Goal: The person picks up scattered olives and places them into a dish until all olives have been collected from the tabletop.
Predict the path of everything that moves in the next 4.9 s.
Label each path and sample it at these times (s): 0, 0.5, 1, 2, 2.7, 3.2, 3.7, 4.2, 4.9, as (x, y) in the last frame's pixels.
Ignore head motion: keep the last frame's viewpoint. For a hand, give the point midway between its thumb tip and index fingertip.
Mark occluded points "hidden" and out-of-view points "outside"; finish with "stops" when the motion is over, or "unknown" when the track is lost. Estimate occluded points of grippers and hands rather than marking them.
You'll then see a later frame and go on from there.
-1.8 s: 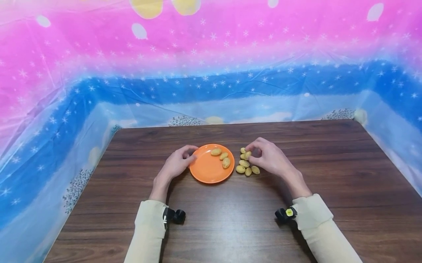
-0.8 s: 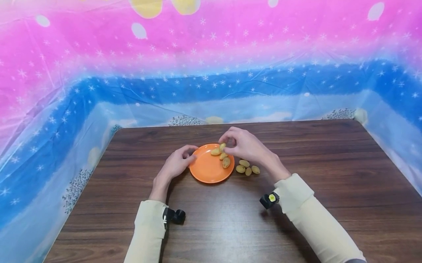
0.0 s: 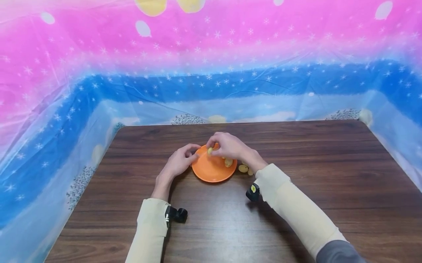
right hand: (205, 150) (203, 151) (207, 148) (219, 152) (229, 156) (235, 158) (239, 161) (245, 164) (249, 168)

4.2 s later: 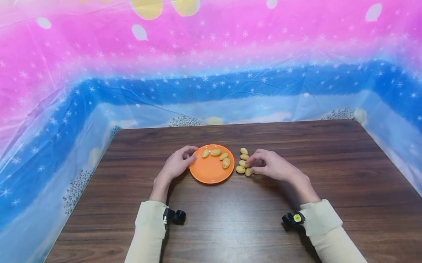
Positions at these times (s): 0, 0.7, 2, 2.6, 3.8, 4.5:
yellow-green olive: hidden (255, 170) (246, 164) (237, 160) (214, 157) (210, 159)
right hand: (243, 165) (246, 169) (238, 164) (229, 160) (207, 157) (205, 159)

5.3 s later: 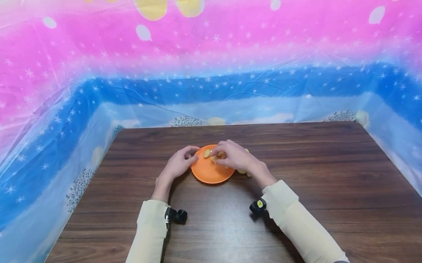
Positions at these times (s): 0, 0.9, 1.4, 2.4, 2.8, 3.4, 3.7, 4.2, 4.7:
right hand: (209, 158) (223, 159) (230, 162) (239, 166) (241, 167) (242, 171) (243, 171) (243, 169) (239, 168)

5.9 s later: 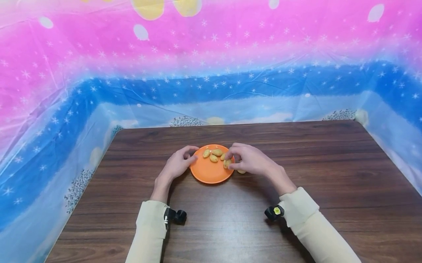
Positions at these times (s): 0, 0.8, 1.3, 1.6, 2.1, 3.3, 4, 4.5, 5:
yellow-green olive: (228, 164) (218, 165) stops
right hand: (222, 162) (212, 162) (211, 165) (212, 164) (219, 160) (233, 164) (234, 169) (234, 168) (232, 166)

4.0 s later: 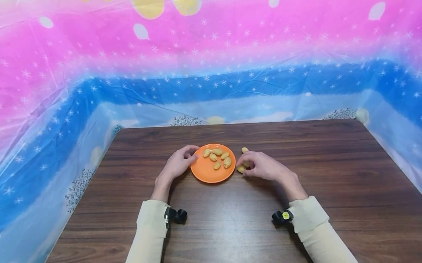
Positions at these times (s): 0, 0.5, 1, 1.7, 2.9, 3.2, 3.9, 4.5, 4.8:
yellow-green olive: (241, 169) (241, 168) (239, 167) (228, 164) (208, 161) stops
right hand: (234, 168) (234, 167) (232, 166) (222, 162) (203, 160) (202, 160) (204, 160) (212, 158) (217, 157)

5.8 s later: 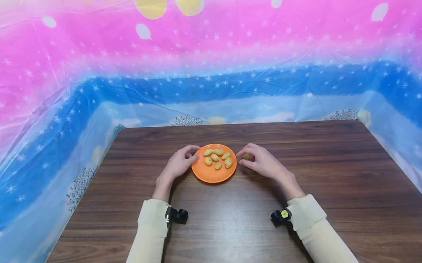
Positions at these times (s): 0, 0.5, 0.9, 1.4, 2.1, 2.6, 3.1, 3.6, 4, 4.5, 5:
yellow-green olive: hidden (248, 164) (249, 164) (250, 164) (246, 162) (237, 165) (225, 168) (224, 170) stops
right hand: (233, 158) (239, 158) (242, 161) (243, 162) (240, 160) (230, 163) (219, 166) (218, 168) (220, 168) (228, 159) (236, 155)

